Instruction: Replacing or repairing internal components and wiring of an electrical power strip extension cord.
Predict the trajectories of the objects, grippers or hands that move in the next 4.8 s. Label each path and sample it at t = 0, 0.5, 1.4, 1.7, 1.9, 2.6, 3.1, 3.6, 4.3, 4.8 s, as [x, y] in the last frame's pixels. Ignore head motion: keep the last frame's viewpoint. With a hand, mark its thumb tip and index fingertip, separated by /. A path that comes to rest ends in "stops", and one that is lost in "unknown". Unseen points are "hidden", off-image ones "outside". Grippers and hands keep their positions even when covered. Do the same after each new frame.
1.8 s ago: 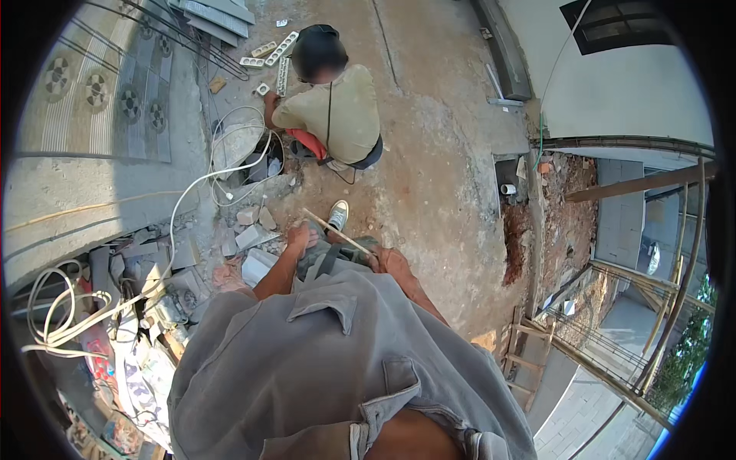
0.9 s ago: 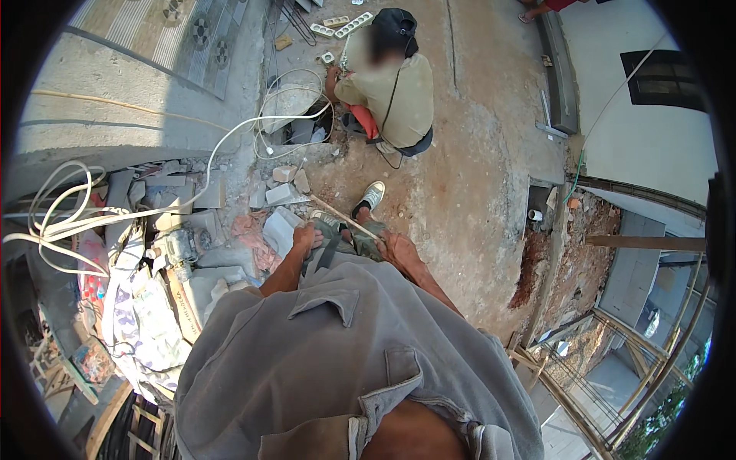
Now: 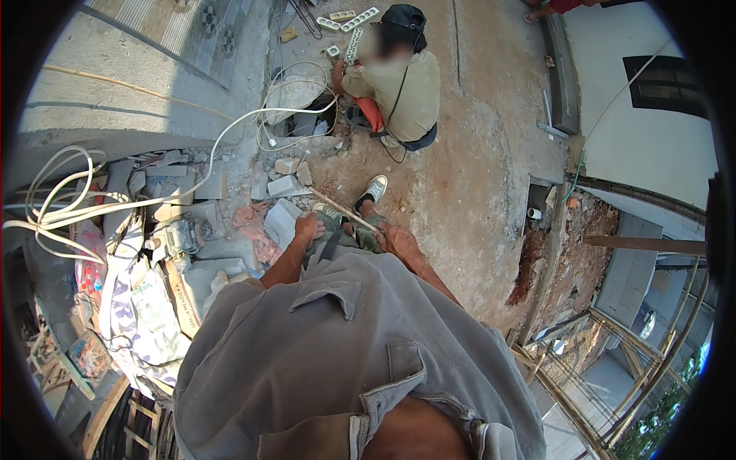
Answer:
thin wooden stick: [346, 212] [346, 212] [343, 216] [344, 216] [344, 216] [346, 215] [342, 221] [321, 221] [331, 223] [327, 223]
left hand: [315, 211]/[316, 214] [314, 213]/[316, 216] [313, 213]/[315, 216] [314, 215]/[314, 215] [314, 215]/[315, 217] [317, 214]/[315, 214] [310, 213]/[311, 213] [282, 214]/[292, 208] [298, 206]/[304, 204] [293, 209]/[296, 208]
right hand: [380, 234]/[382, 232] [378, 236]/[381, 231] [379, 241]/[378, 234] [379, 240]/[376, 230] [379, 241]/[377, 230] [381, 238]/[383, 234] [376, 240]/[380, 234] [353, 233]/[354, 226] [362, 238]/[359, 230] [357, 235]/[363, 231]

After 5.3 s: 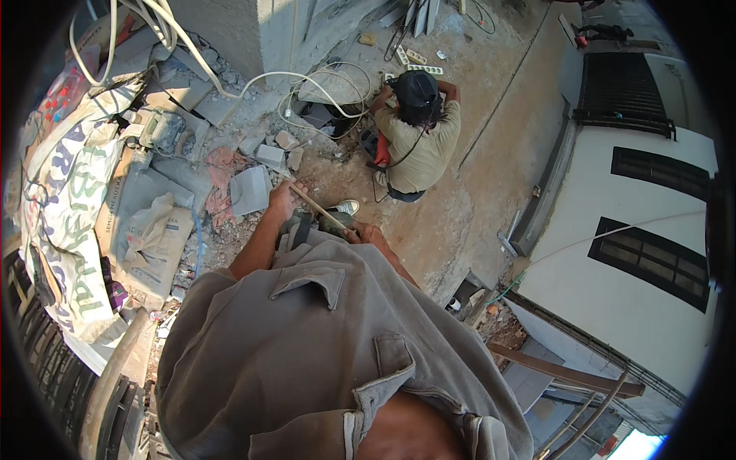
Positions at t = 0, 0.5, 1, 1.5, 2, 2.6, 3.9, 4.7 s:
thin wooden stick: [320, 209] [311, 218] [319, 220] [379, 249] [424, 287] [478, 276] [534, 222] [542, 168]
left hand: [292, 179]/[293, 181] [276, 182]/[286, 190] [291, 177]/[301, 185] [368, 218]/[360, 214] [438, 261]/[434, 264] [488, 251]/[485, 254] [526, 207]/[523, 209] [528, 153]/[525, 157]
right hand: [348, 232]/[351, 232] [338, 241]/[337, 242] [360, 225]/[358, 226] [397, 284]/[392, 283] [424, 289]/[415, 290] [473, 297]/[466, 299] [542, 231]/[541, 236] [554, 173]/[554, 177]

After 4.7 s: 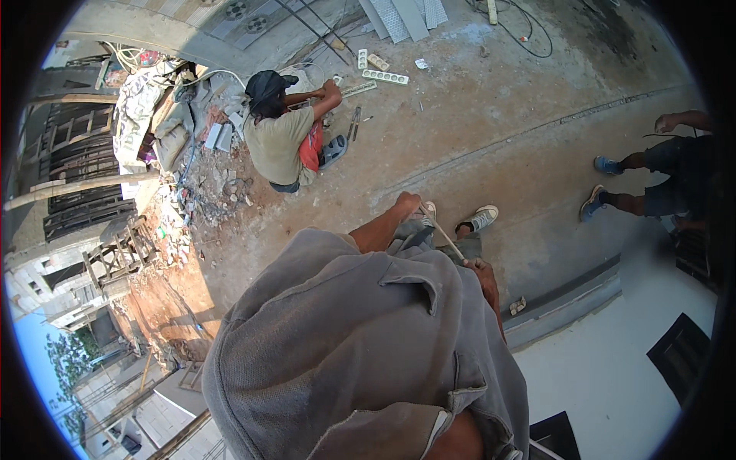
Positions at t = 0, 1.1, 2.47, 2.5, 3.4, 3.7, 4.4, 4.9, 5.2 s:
thin wooden stick: [445, 236] [530, 134] [386, 24] [380, 24] [358, 33] [364, 37] [372, 33] [388, 35] [379, 50]
left hand: [421, 196]/[422, 203] [459, 124]/[453, 126] [388, 66]/[381, 65] [387, 67]/[381, 66] [381, 57]/[379, 57] [380, 57]/[378, 59] [384, 56]/[382, 58] [388, 55]/[386, 56] [391, 58]/[387, 56]
right hand: [466, 260]/[466, 269] [535, 139]/[540, 145] [416, 26]/[409, 27] [413, 23]/[407, 25] [396, 27]/[392, 29] [401, 25]/[396, 28] [409, 23]/[405, 25] [422, 20]/[415, 22] [422, 21]/[419, 24]

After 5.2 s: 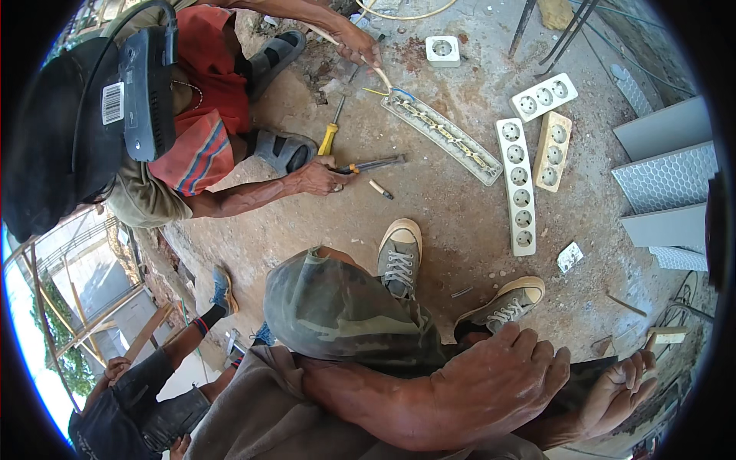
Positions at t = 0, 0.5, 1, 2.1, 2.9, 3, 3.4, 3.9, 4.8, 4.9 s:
left hand: [533, 388]/[554, 349] [534, 401]/[543, 376] [519, 407]/[540, 371] [525, 411]/[549, 374] [519, 406]/[535, 373] [521, 405]/[536, 372] [527, 407]/[535, 381] [515, 407]/[529, 375] [521, 430]/[546, 383] [519, 430]/[545, 383]
right hand: [653, 374]/[656, 339] [652, 388]/[661, 349] [648, 396]/[662, 353] [647, 399]/[661, 357] [647, 400]/[661, 358] [647, 399]/[660, 358] [647, 401]/[660, 360] [647, 404]/[661, 363] [643, 409]/[658, 371] [643, 409]/[658, 372]

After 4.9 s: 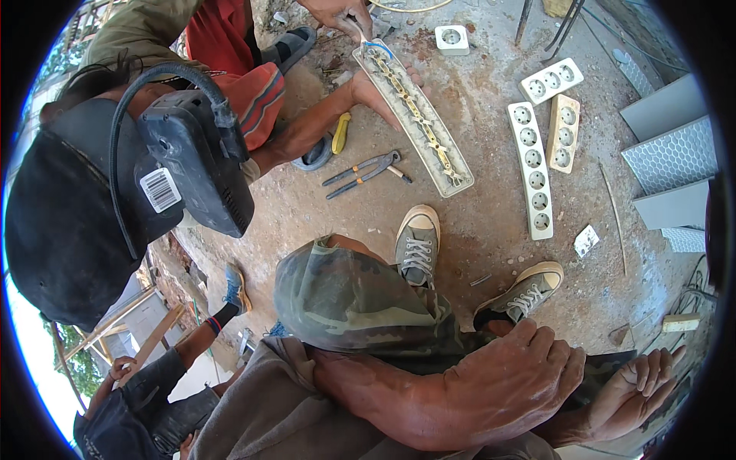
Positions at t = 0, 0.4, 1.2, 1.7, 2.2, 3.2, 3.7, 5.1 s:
left hand: [552, 407]/[573, 357] [553, 391]/[573, 352] [550, 393]/[564, 359] [543, 391]/[558, 352] [543, 388]/[559, 348] [545, 386]/[563, 347] [543, 387]/[561, 348] [542, 386]/[556, 348]

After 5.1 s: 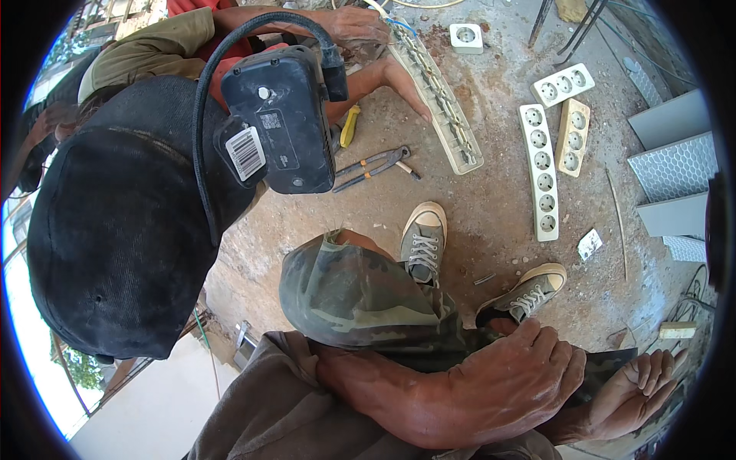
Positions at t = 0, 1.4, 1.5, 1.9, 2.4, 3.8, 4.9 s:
left hand: [549, 387]/[564, 350] [540, 394]/[553, 361] [538, 394]/[552, 363] [537, 398]/[553, 367] [537, 396]/[556, 367] [538, 395]/[557, 363] [546, 391]/[564, 356]
right hand: [668, 383]/[682, 344] [662, 399]/[678, 359] [662, 399]/[678, 359] [659, 403]/[678, 362] [660, 405]/[677, 366] [663, 397]/[680, 358] [668, 381]/[680, 350]

